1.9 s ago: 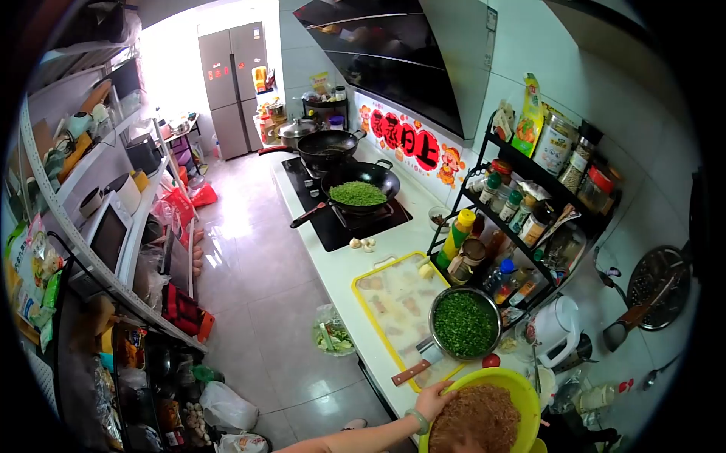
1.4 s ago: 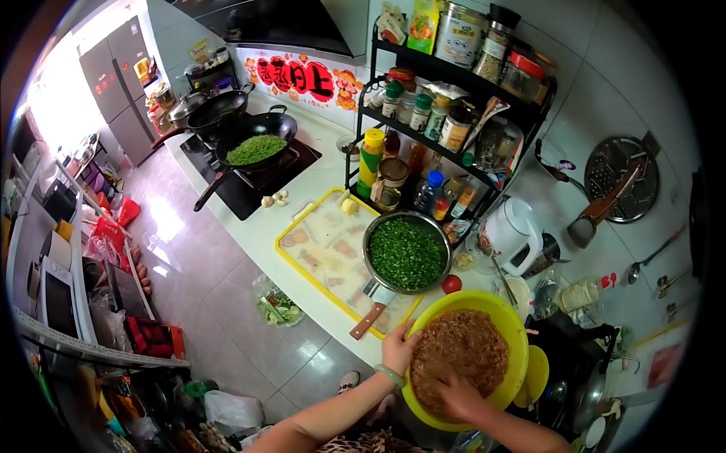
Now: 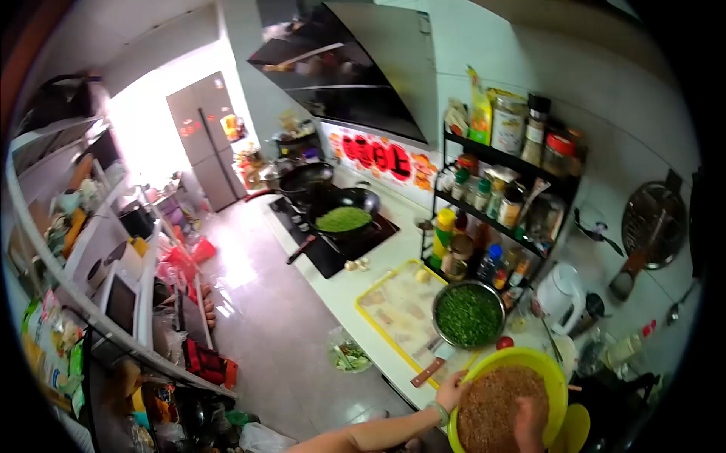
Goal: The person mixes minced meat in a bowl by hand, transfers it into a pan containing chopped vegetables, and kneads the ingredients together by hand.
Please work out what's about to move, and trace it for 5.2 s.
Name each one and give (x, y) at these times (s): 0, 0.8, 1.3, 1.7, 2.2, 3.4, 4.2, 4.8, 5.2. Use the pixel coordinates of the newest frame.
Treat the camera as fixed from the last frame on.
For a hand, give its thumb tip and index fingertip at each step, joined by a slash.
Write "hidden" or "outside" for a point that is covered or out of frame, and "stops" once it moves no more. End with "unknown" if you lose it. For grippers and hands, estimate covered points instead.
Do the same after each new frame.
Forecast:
yellow plastic bowl: (508, 405) (491, 403) (491, 403) (491, 403) (491, 403) (491, 403) (491, 403) (491, 409) (499, 411)
minced meat mixture: (501, 410) (485, 400) (485, 400) (485, 400) (485, 400) (485, 400) (485, 400) (488, 406) (495, 407)
black wok with chopped greens: (344, 213) (344, 213) (344, 213) (344, 213) (332, 202) (328, 206) stops
left hand: (459, 362)/(453, 353) (297, 300)/(302, 299) (261, 278)/(266, 277) (278, 237)/(286, 242) (298, 209)/(292, 213) (289, 231)/(289, 233) (415, 341)/(420, 347) (459, 379)/(460, 376) (457, 383)/(454, 382)
right hand: (503, 398)/(501, 391) (526, 383)/(527, 379) (526, 336)/(527, 332) (423, 230)/(428, 230) (395, 227)/(400, 228) (377, 275)/(382, 276) (505, 431)/(508, 425) (516, 417)/(520, 422) (519, 424)/(525, 420)

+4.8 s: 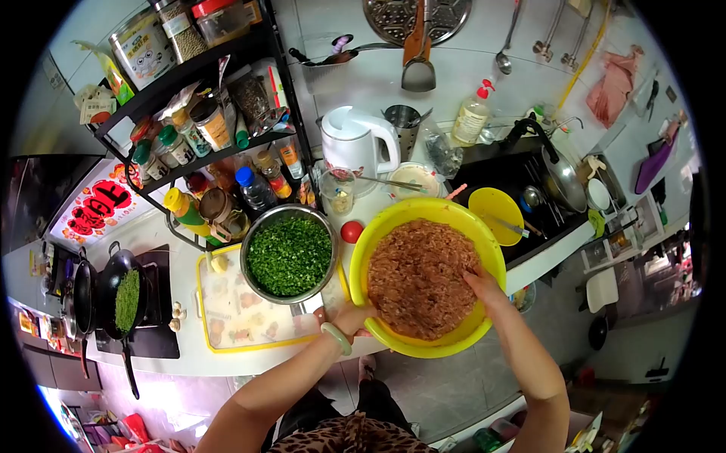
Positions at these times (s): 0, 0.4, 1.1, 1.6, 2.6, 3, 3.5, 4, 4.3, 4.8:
yellow plastic bowl: (428, 277) (437, 273) (436, 271) (439, 270) (434, 273) (433, 267) (431, 284) (392, 354) (322, 410) (194, 382)
minced meat mixture: (422, 279) (430, 275) (429, 275) (432, 275) (428, 276) (426, 270) (425, 287) (385, 356) (311, 408) (189, 383)
left hand: (368, 294)/(366, 287) (372, 295)/(369, 294) (375, 285)/(372, 291) (383, 294)/(377, 295) (376, 286)/(374, 291) (373, 289)/(371, 300) (372, 311)/(371, 309) (325, 370)/(324, 361) (260, 397)/(259, 383) (146, 334)/(147, 321)
right hand: (456, 256)/(463, 252) (468, 262)/(467, 251) (459, 262)/(458, 253) (451, 259)/(448, 249) (427, 254)/(425, 259) (409, 251)/(398, 259) (427, 268)/(421, 274) (382, 330)/(370, 330) (312, 379)/(301, 367) (179, 324)/(183, 317)

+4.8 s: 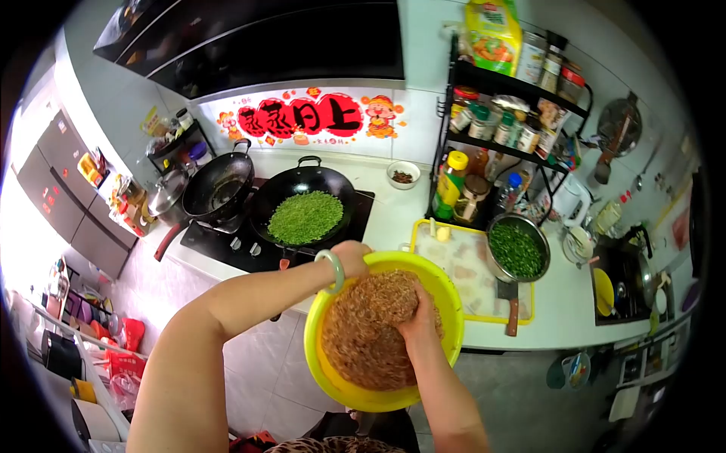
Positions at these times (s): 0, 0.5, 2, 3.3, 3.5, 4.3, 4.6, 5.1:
yellow plastic bowl: (383, 331) (370, 289) (375, 294) (377, 296) (373, 293) (359, 288) (368, 294) (373, 292)
minced meat mixture: (378, 330) (366, 289) (374, 304) (370, 297) (369, 293) (353, 292) (361, 297) (386, 313)
left hand: (353, 259)/(359, 246) (341, 227)/(341, 216) (307, 266)/(301, 250) (308, 261)/(308, 255) (308, 260)/(308, 255) (308, 258)/(309, 252) (310, 261)/(310, 256) (313, 263)/(313, 257)
right hand: (407, 264)/(397, 262) (381, 217)/(376, 221) (350, 242)/(355, 253) (366, 254)/(357, 256) (372, 253)/(364, 254) (276, 166)/(277, 167) (324, 184)/(326, 190) (398, 251)/(406, 265)

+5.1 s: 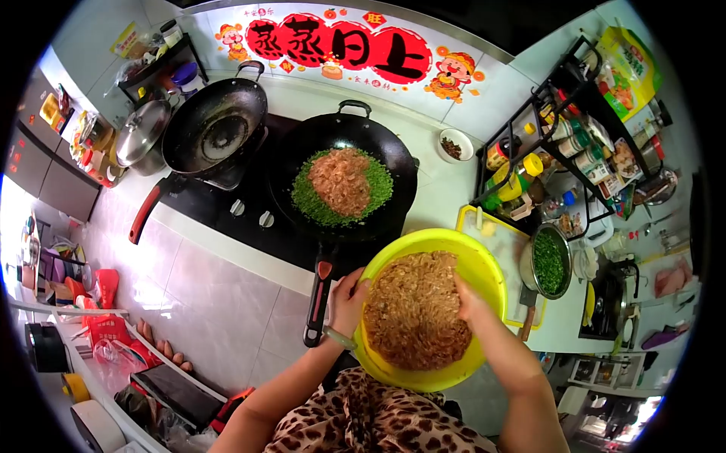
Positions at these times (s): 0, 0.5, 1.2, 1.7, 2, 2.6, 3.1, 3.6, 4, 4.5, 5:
right hand: (444, 249)/(441, 258) (431, 255)/(410, 248) (438, 209)/(409, 195) (341, 151)/(338, 146) (395, 135)/(383, 131) (440, 278)/(423, 284) (443, 268)/(418, 267) (445, 288)/(423, 279) (448, 281)/(426, 271) (444, 210)/(410, 201) (332, 149)/(323, 128)

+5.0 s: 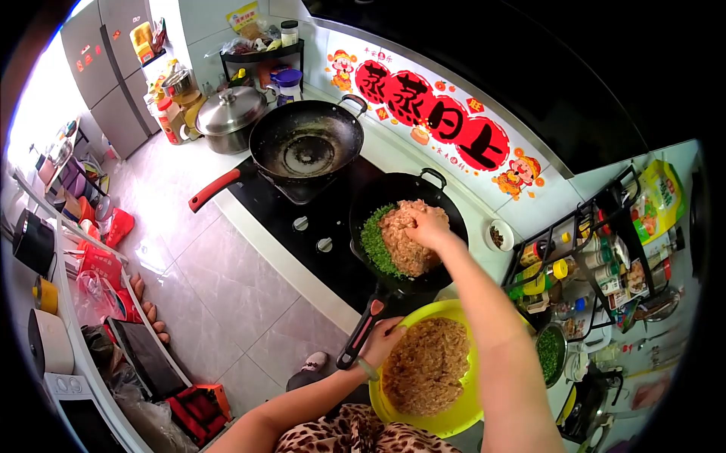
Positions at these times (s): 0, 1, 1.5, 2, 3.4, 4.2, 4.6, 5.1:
right hand: (399, 209)/(397, 188) (436, 322)/(436, 327) (448, 332)/(432, 327) (492, 316)/(472, 303) (437, 230)/(429, 221) (406, 228)/(401, 220) (475, 345)/(474, 335) (443, 312)/(434, 313)

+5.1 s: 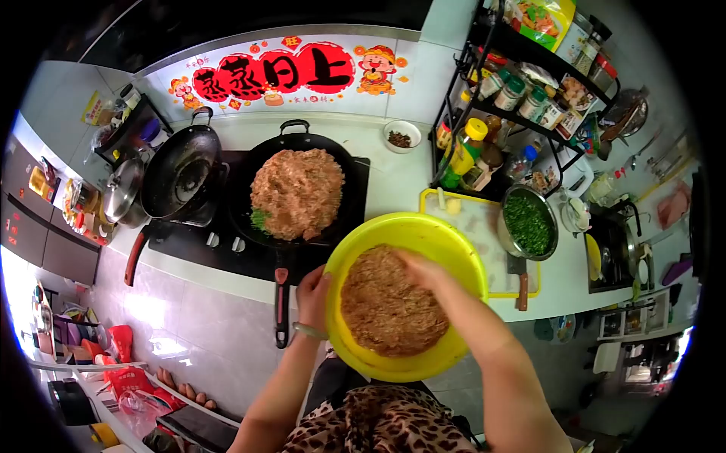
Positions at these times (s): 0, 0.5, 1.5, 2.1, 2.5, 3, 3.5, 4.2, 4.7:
right hand: (381, 233)/(382, 237) (393, 248)/(397, 237) (398, 289)/(395, 274) (321, 177)/(309, 157) (286, 164)/(277, 162) (295, 187)/(290, 182) (402, 239)/(390, 229) (413, 281)/(413, 271) (429, 314)/(431, 296)

